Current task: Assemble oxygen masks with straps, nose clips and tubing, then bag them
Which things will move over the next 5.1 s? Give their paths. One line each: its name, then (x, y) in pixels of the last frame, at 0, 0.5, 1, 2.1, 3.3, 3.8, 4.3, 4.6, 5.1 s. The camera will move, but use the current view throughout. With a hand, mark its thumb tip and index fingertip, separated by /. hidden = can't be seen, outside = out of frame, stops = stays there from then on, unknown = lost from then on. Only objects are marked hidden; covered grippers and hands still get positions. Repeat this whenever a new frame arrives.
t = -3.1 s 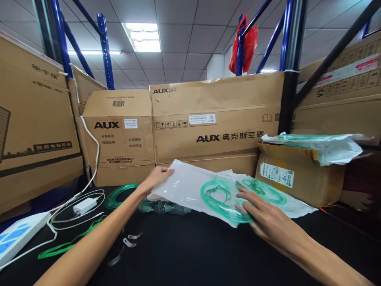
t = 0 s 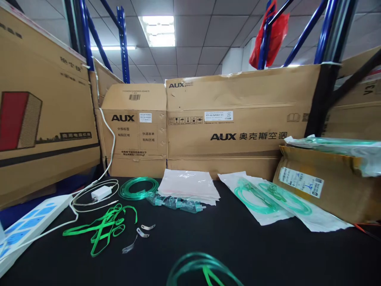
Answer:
coiled green tubing: hidden (166, 195) (141, 186) stops
clear green oxygen mask: hidden hidden (260, 249) (217, 254) (251, 261) (252, 246) (252, 234) (244, 242) (206, 248)
green elastic strap: hidden hidden (240, 244) (182, 241) (197, 257) (184, 245) (154, 200) (114, 214) hidden
metal nose clip: hidden hidden hidden (215, 253) hidden hidden hidden hidden (205, 250)

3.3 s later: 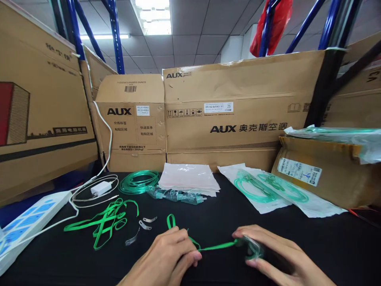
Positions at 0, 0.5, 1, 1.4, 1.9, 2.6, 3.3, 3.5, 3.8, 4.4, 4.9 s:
clear green oxygen mask: (253, 248) (253, 234) (253, 223) (246, 230) (208, 238) (207, 248) (218, 244) (217, 245) (214, 246) (212, 251) (211, 251)
green elastic strap: (199, 247) (187, 236) (154, 193) (114, 209) hidden hidden hidden hidden hidden hidden hidden
metal nose clip: hidden hidden hidden hidden (207, 240) (202, 250) (208, 245) (207, 245) (206, 241) (204, 244) (203, 245)
left hand: (192, 247)/(192, 264) (215, 263)/(210, 262) (153, 200)/(157, 202) (120, 201)/(118, 194) (208, 250)/(217, 257) (201, 250)/(212, 248) (200, 252)/(206, 250) (205, 257)/(210, 254) (204, 250)/(208, 256) (203, 248)/(206, 261) (203, 249)/(207, 262)

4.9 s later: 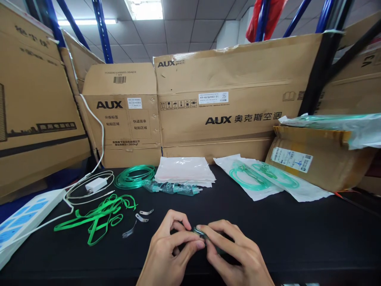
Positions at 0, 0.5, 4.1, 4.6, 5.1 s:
clear green oxygen mask: (206, 238) (209, 230) hidden hidden hidden
white and clear pouch: (290, 184) (290, 184) (245, 186) (183, 163) (188, 167)
coiled green tubing: (277, 176) (277, 176) (243, 181) (244, 196) (246, 225)
clear green oxygen mask: hidden hidden (260, 196) (263, 201) (266, 210)
green elastic strap: hidden hidden (234, 182) (236, 190) (240, 202)
left hand: (199, 237)/(202, 248) (194, 236)/(197, 242) (204, 162)/(202, 165) (163, 156)/(162, 155) (178, 172)/(179, 167)
right hand: (209, 239)/(194, 228) (211, 233)/(201, 220) (270, 189)/(259, 191) unknown

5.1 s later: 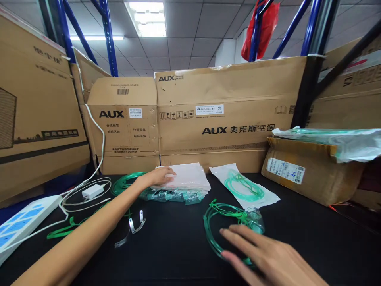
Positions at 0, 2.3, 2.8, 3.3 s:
coiled green tubing: (229, 234) hidden (137, 147) (130, 180)
clear green oxygen mask: (253, 221) hidden hidden (206, 252)
green elastic strap: (229, 212) hidden hidden (195, 224)

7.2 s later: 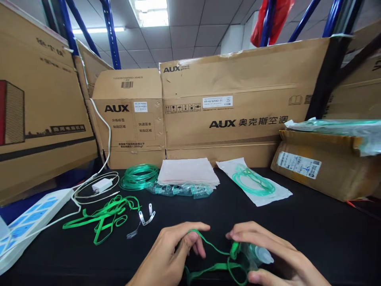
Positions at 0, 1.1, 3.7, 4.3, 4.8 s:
clear green oxygen mask: (253, 257) (254, 261) (245, 227) (220, 227) (216, 230)
green elastic strap: (217, 256) (216, 249) (116, 207) hidden hidden
left hand: (201, 232)/(213, 235) (193, 235)/(186, 266) (125, 192)/(121, 188) (213, 224)/(214, 234) (205, 232)/(210, 249)
right hand: (241, 269)/(230, 240) (245, 275)/(232, 245) (241, 227)/(237, 217) (223, 237)/(215, 226) (213, 235)/(205, 217)

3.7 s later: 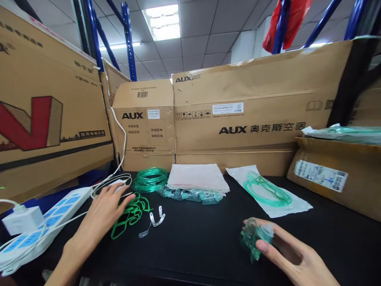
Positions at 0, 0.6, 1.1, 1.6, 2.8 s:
clear green oxygen mask: (255, 238) (229, 234) (224, 237) (220, 243) (223, 240)
left hand: (138, 193)/(134, 189) (221, 231)/(223, 241) (214, 238)/(218, 256) (212, 247)/(219, 249) (217, 246)/(211, 247)
right hand: (251, 236)/(247, 226) (232, 245)/(224, 233) (222, 242)/(214, 223) (222, 251)/(210, 230) (221, 244)/(210, 228)

